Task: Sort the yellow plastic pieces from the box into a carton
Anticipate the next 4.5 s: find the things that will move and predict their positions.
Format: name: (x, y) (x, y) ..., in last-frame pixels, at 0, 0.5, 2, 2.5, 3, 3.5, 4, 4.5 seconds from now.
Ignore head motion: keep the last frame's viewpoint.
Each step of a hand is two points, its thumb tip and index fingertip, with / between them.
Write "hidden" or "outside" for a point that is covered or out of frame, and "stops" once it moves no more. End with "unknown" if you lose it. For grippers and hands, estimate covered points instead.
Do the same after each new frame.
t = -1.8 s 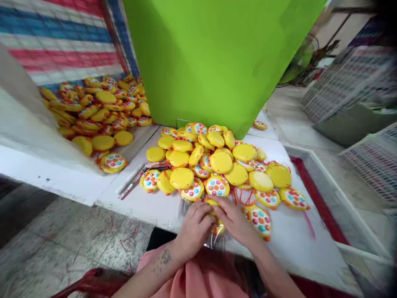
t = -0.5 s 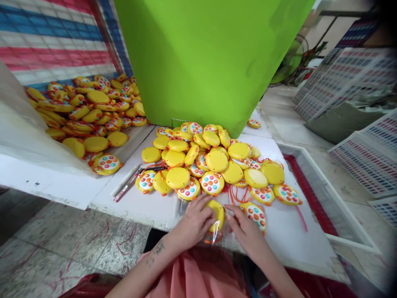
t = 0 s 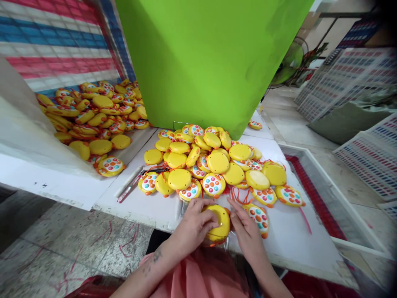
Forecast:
yellow toy with coloured buttons: (217, 223) (209, 232) (216, 243) (213, 244) (215, 244) (215, 244) (212, 245) hidden
clear printed plastic bag: (216, 238) (209, 227) (217, 238) (213, 237) (214, 235) (214, 240) (213, 241) hidden
pink peel-off strip: hidden hidden (255, 205) (307, 244) (314, 256) stops
left hand: (215, 222)/(216, 224) (200, 212)/(196, 192) (206, 211)/(212, 210) (202, 206)/(202, 211) (203, 211)/(204, 211) (198, 214)/(201, 221) (201, 211)/(200, 204) (209, 219)/(211, 214)
right hand: (231, 212)/(227, 199) (230, 204)/(226, 193) (270, 205)/(269, 201) (269, 224)/(263, 213) (236, 218)/(231, 213) (234, 219)/(228, 216) (227, 222)/(221, 219) unknown

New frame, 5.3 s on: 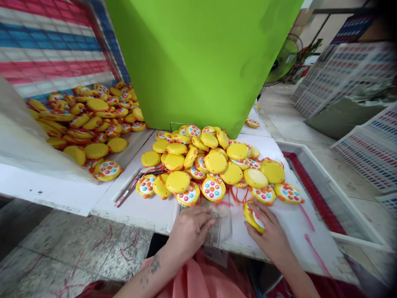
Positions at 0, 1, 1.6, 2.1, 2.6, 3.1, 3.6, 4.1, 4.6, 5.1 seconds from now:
yellow toy with coloured buttons: (254, 217) (244, 207) (218, 222) (218, 220) (216, 227) (214, 244) (214, 242) (215, 245) (210, 253) (211, 252)
clear printed plastic bag: (214, 229) (213, 241) (213, 246) (212, 252) (214, 251) (214, 239) (212, 237) (213, 241) (208, 247) (210, 244)
left hand: (214, 220)/(218, 222) (214, 215)/(213, 213) (216, 221)/(219, 220) (217, 220)/(219, 222) (216, 221)/(217, 223) (201, 211)/(198, 197) (204, 207)/(206, 212) (204, 209)/(208, 209) (205, 213)/(211, 214) (205, 213)/(209, 212)
right hand: (250, 221)/(250, 205) (244, 212)/(249, 198) (218, 205)/(212, 200) (233, 218)/(231, 220) (231, 216)/(232, 200) (239, 206)/(241, 194) (223, 213)/(216, 200) (215, 209)/(209, 200) (203, 212)/(193, 199) (222, 203)/(218, 200)

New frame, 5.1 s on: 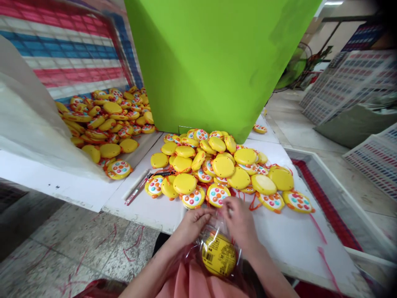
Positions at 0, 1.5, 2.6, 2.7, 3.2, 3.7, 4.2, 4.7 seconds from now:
yellow toy with coloured buttons: (219, 254) (224, 243) hidden hidden hidden hidden hidden hidden
yellow toy with coloured buttons: (218, 195) (218, 195) (217, 195) (218, 196) (243, 199) (240, 206) (221, 211) (223, 215)
clear printed plastic bag: hidden hidden (219, 232) (220, 233) (220, 232) (219, 234) (216, 241) (219, 247)
left hand: (213, 215)/(216, 215) (205, 214)/(206, 221) (217, 219)/(219, 216) (219, 221)/(218, 219) (222, 221)/(223, 219) (222, 221)/(224, 221) (221, 219)/(222, 216) (220, 217)/(221, 218)
right hand: (230, 206)/(226, 203) (256, 212)/(246, 213) (224, 205)/(214, 192) (226, 208)/(215, 193) (246, 208)/(249, 194) (244, 213)/(241, 197) (228, 206)/(223, 196) (238, 211)/(232, 206)

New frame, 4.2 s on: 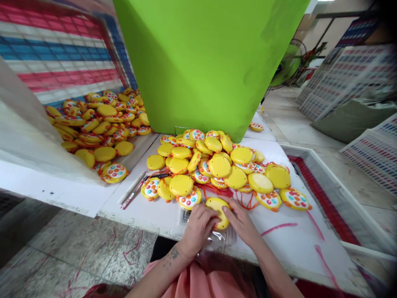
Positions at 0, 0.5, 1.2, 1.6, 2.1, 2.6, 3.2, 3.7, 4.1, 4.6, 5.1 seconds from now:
yellow toy with coloured buttons: (218, 213) (220, 217) (222, 232) (216, 246) (223, 246) (220, 248) (224, 248) (221, 246) (222, 248) (221, 247) (270, 190)
clear printed plastic bag: (213, 243) (216, 249) (220, 247) (217, 241) (223, 239) (219, 248) (224, 241) (220, 240) (220, 242) (221, 244) (273, 192)
left hand: (217, 220)/(219, 217) (217, 218)/(218, 219) (219, 222)/(221, 223) (209, 212)/(206, 197) (210, 213)/(209, 217) (211, 219)/(219, 216) (207, 211)/(212, 211) (207, 211)/(210, 210) (208, 213)/(209, 215) (200, 218)/(202, 222) (204, 216)/(207, 219)
right hand: (225, 207)/(220, 197) (235, 212)/(229, 206) (232, 217)/(228, 202) (240, 211)/(238, 198) (247, 211)/(244, 197) (217, 217)/(206, 204) (292, 223)/(288, 219) (238, 216)/(232, 216) (240, 223)/(233, 218) (249, 216)/(238, 216) (295, 202)/(291, 202)

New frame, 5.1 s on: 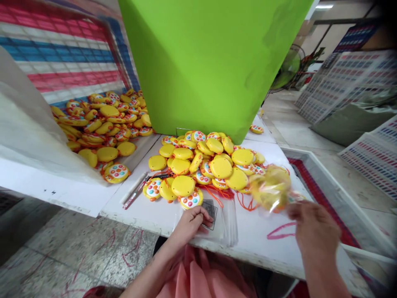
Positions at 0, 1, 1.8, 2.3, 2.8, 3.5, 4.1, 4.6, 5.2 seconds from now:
yellow toy with coloured buttons: hidden (199, 187) (249, 211) stops
yellow toy with coloured buttons: (191, 199) (191, 199) (187, 200) (217, 189) (264, 208) (274, 185) (223, 187) (206, 205) (205, 202)
clear printed plastic bag: hidden hidden hidden hidden (208, 221) (208, 221) (207, 224) (205, 230) (204, 230)
orange lanyard cord: hidden hidden hidden (212, 212) (215, 206) (244, 241) stops
left hand: (206, 216)/(209, 220) (207, 221)/(212, 222) (205, 224)/(213, 228) (206, 221)/(216, 220) (206, 222)/(209, 209) (207, 206)/(204, 202) (209, 209)/(211, 208) (207, 205)/(208, 203) (206, 203)/(206, 203)
right hand: (296, 203)/(292, 203) (207, 191)/(203, 176) (185, 210)/(180, 189) (215, 190)/(213, 173) (270, 200)/(256, 188) (277, 186)/(282, 177) (224, 192)/(229, 174) (207, 191)/(200, 188) (235, 209)/(234, 210)

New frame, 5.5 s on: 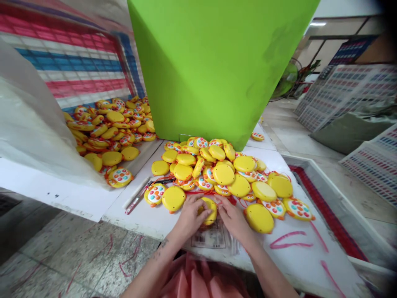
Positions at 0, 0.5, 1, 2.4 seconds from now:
yellow toy with coloured buttons: (208, 211) (208, 234) (212, 233) (211, 229)
left hand: (209, 209)/(207, 210) (201, 203)/(199, 194) (202, 204)/(203, 212) (200, 206)/(200, 204)
right hand: (220, 206)/(214, 195) (226, 207)/(224, 194) (222, 211)/(216, 197) (305, 241)/(297, 228)

